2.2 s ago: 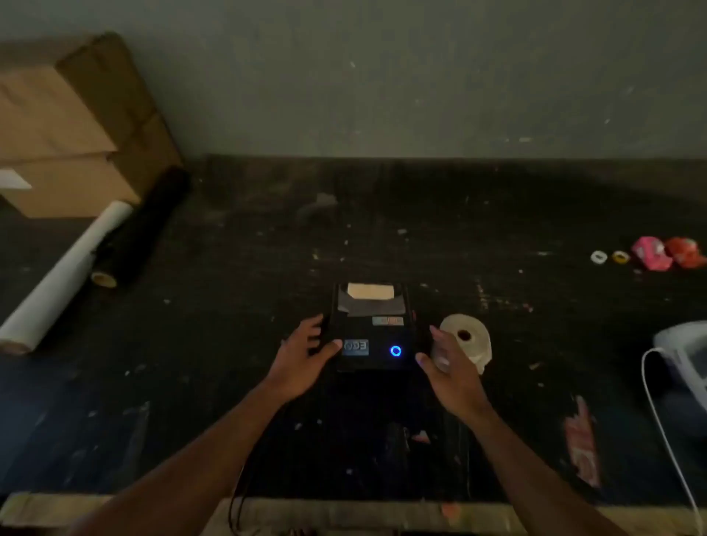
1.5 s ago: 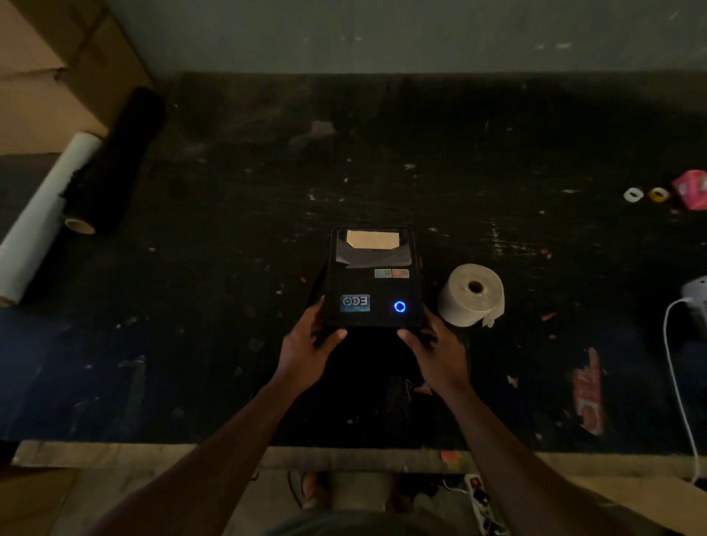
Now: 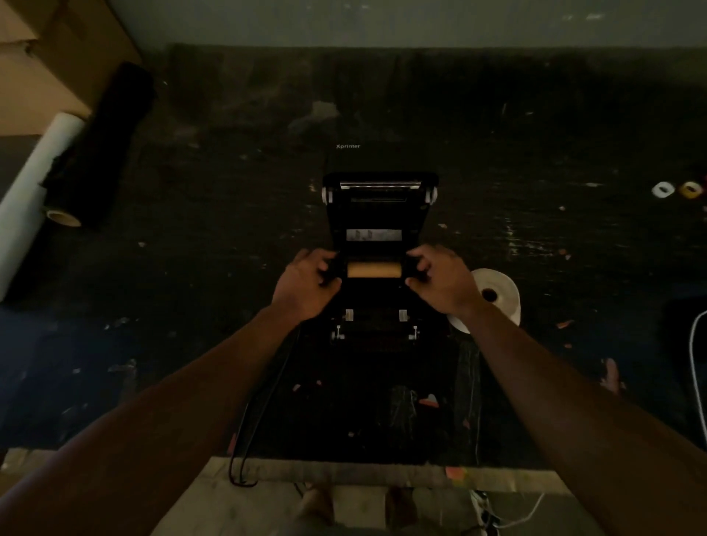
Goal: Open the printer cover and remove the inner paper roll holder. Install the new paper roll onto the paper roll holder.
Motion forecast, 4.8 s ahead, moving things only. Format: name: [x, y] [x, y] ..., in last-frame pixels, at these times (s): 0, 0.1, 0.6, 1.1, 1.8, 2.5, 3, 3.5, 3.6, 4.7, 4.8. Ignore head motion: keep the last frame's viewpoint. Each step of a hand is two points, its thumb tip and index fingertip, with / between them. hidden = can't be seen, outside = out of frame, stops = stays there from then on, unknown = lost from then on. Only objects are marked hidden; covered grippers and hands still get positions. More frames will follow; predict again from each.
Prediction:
brown cardboard core: [373, 270] [374, 270] [374, 258] [424, 353] [485, 378] [497, 385] [503, 389] [513, 398] stops
white paper roll: [494, 298] [494, 298] [494, 298] [494, 298] [494, 298] [494, 298] [494, 298] [498, 299] [491, 296] [498, 307] [499, 313]
black roll holder spindle: hidden hidden hidden [457, 358] [509, 386] [594, 416] [505, 372] [498, 371] [496, 369] hidden hidden
flat black roll guide plate: [407, 267] [406, 267] [406, 254] [460, 347] [518, 381] hidden hidden hidden hidden hidden hidden
flat black roll guide plate: [342, 267] [343, 268] [342, 252] hidden hidden hidden [460, 363] hidden hidden hidden hidden
left hand: [337, 283]/[334, 257] [344, 285]/[340, 256] [344, 258]/[345, 245] [388, 338]/[385, 341] [451, 357]/[443, 360] [470, 361]/[458, 365] [481, 360]/[464, 359] [538, 328]/[501, 297] [532, 326]/[491, 290] [493, 303]/[481, 307] [497, 310]/[481, 316]
right hand: [408, 284]/[409, 257] [404, 282]/[402, 256] [401, 265]/[401, 250] [463, 349]/[448, 343] [522, 367]/[518, 371] [632, 433]/[636, 427] [536, 391]/[538, 383] [518, 382]/[520, 379] [519, 382]/[520, 378] [527, 336]/[537, 325] [513, 338]/[526, 327]

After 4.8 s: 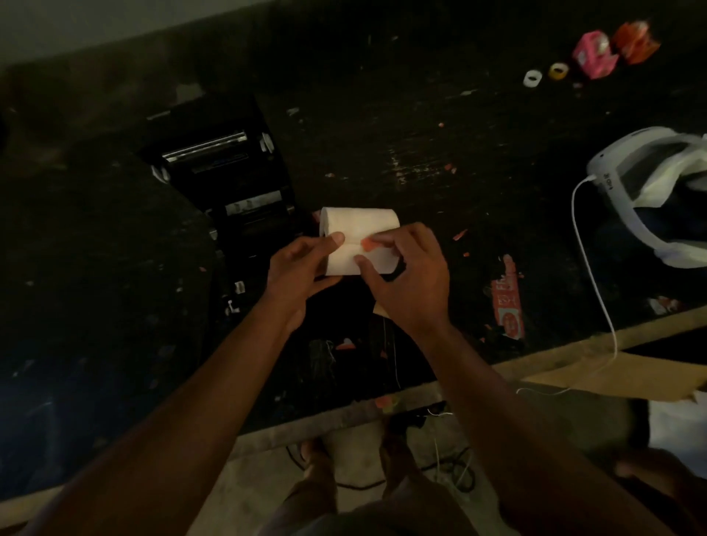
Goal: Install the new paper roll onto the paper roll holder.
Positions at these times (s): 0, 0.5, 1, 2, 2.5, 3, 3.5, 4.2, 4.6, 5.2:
white paper roll: [359, 240] [338, 259] [295, 269] [278, 286] [274, 287] [275, 298] [275, 314] [276, 318] [279, 307] [276, 310]
black roll holder spindle: hidden hidden [390, 290] [379, 252] [346, 279] [318, 288] [310, 308] [316, 307] [320, 296] [315, 299]
flat black roll guide plate: hidden hidden hidden hidden hidden hidden hidden hidden [421, 280] [376, 262]
left hand: [343, 236]/[338, 247] [313, 260]/[311, 271] [262, 276]/[265, 273] [235, 299]/[248, 293] [220, 303]/[248, 291] [218, 316]/[249, 296] [226, 329]/[243, 317] [226, 331]/[249, 316] [225, 321]/[249, 305] [220, 324]/[246, 309]
right hand: [361, 257]/[374, 243] [378, 249]/[379, 246] [404, 327]/[404, 322] [385, 267]/[384, 252] [358, 296]/[344, 265] [331, 293]/[313, 256] [313, 312]/[317, 297] [412, 300]/[422, 286] [411, 283]/[424, 269] [370, 251]/[367, 243]

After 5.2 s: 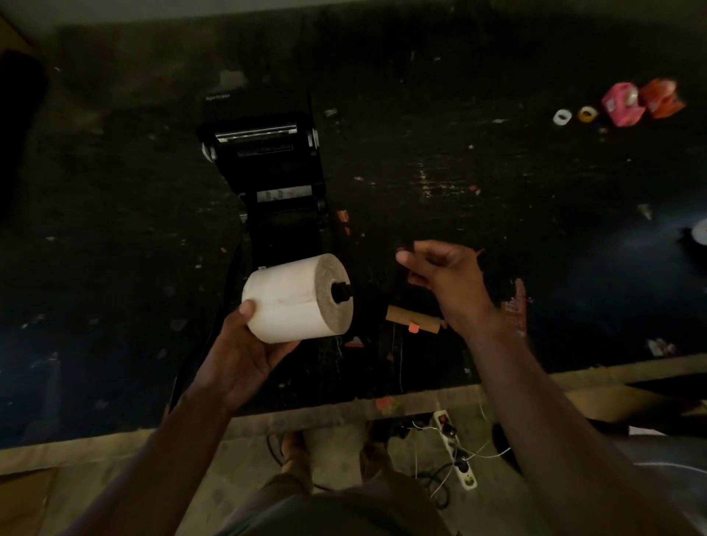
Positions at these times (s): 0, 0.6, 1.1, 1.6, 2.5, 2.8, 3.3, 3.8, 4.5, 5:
white paper roll: [297, 298] [282, 301] [268, 307] [273, 304] [355, 286] [444, 264] [487, 270] [492, 274] [402, 280] [352, 272]
black roll holder spindle: [341, 292] [330, 295] [313, 300] [324, 291] [306, 278] [417, 246] [462, 255] [464, 259] [361, 271] [341, 269]
flat black roll guide plate: [405, 265] [356, 286] [317, 292] [305, 288] hidden hidden hidden hidden hidden hidden
flat black roll guide plate: hidden hidden hidden hidden hidden hidden [382, 287] [392, 260] [353, 257] [306, 261]
left hand: [249, 302]/[273, 292] [228, 308]/[254, 294] [219, 321]/[255, 298] [225, 311]/[259, 300] [326, 287]/[314, 275] [353, 265]/[349, 258] [370, 304]/[381, 279] [384, 268]/[385, 256] [345, 267]/[346, 245] [304, 279]/[304, 256]
right hand: [401, 254]/[399, 246] [368, 278]/[356, 270] [333, 288]/[326, 277] [314, 309]/[317, 280] [390, 281]/[381, 282] [488, 271]/[464, 263] [537, 281]/[511, 269] [544, 286]/[516, 274] [438, 279]/[426, 270] [373, 267]/[392, 267]

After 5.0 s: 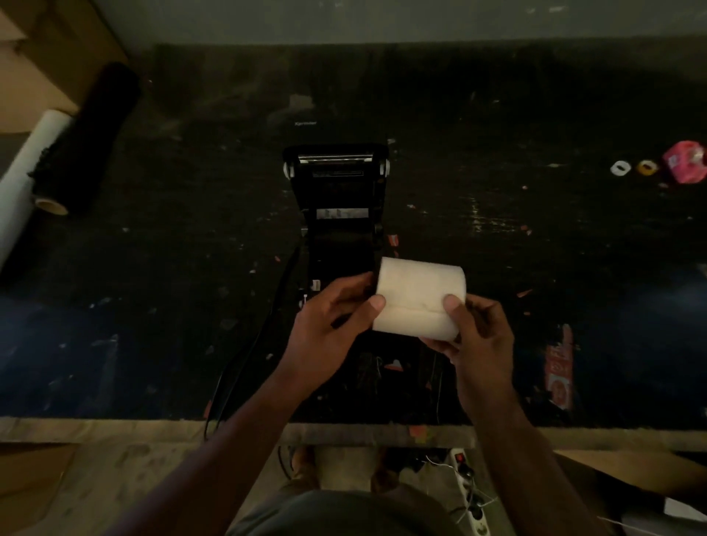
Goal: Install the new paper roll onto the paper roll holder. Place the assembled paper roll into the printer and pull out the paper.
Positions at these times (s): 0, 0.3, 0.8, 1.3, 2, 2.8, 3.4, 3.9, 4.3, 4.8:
white paper roll: [419, 298] [343, 297] [318, 307] [339, 241] [339, 236] [337, 240] [339, 244] stops
flat black roll guide plate: hidden [381, 287] [355, 297] [373, 239] [368, 233] hidden hidden hidden hidden hidden
flat black roll guide plate: [376, 283] [355, 271] [328, 254] [306, 241] [308, 236] hidden hidden hidden hidden hidden
left hand: [377, 300]/[373, 278] [310, 317]/[321, 305] [295, 331]/[289, 313] [317, 253]/[302, 238] [320, 245]/[307, 234] [317, 257]/[310, 251] [316, 267]/[313, 266] [318, 275]/[315, 273] stops
right hand: [442, 297]/[454, 299] [351, 303]/[385, 276] [341, 312]/[357, 290] [360, 251]/[373, 236] [357, 240]/[367, 226] [359, 252]/[365, 247] [361, 262]/[363, 260] [362, 275]/[363, 273] [361, 277]/[363, 275] [346, 302]/[346, 286]

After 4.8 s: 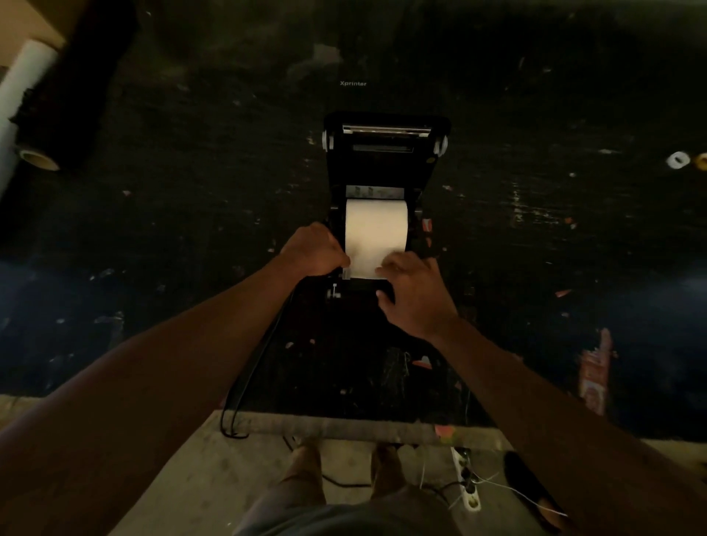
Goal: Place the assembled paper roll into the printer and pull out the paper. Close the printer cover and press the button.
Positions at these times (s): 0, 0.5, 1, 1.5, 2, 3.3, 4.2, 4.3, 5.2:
black label printer with hinged cover: [382, 181] [382, 181] [382, 181] [382, 181] [382, 181] [376, 244] stops
left hand: [347, 263]/[338, 259] [360, 300]/[364, 282] [353, 300]/[363, 289] [345, 323]/[359, 319] [327, 228]/[332, 216] [330, 293]/[319, 269] stops
right hand: [381, 296]/[380, 276] [382, 298]/[383, 289] [391, 300]/[382, 294] [402, 333]/[385, 326] [427, 225]/[424, 215] [426, 298]/[435, 279] stops

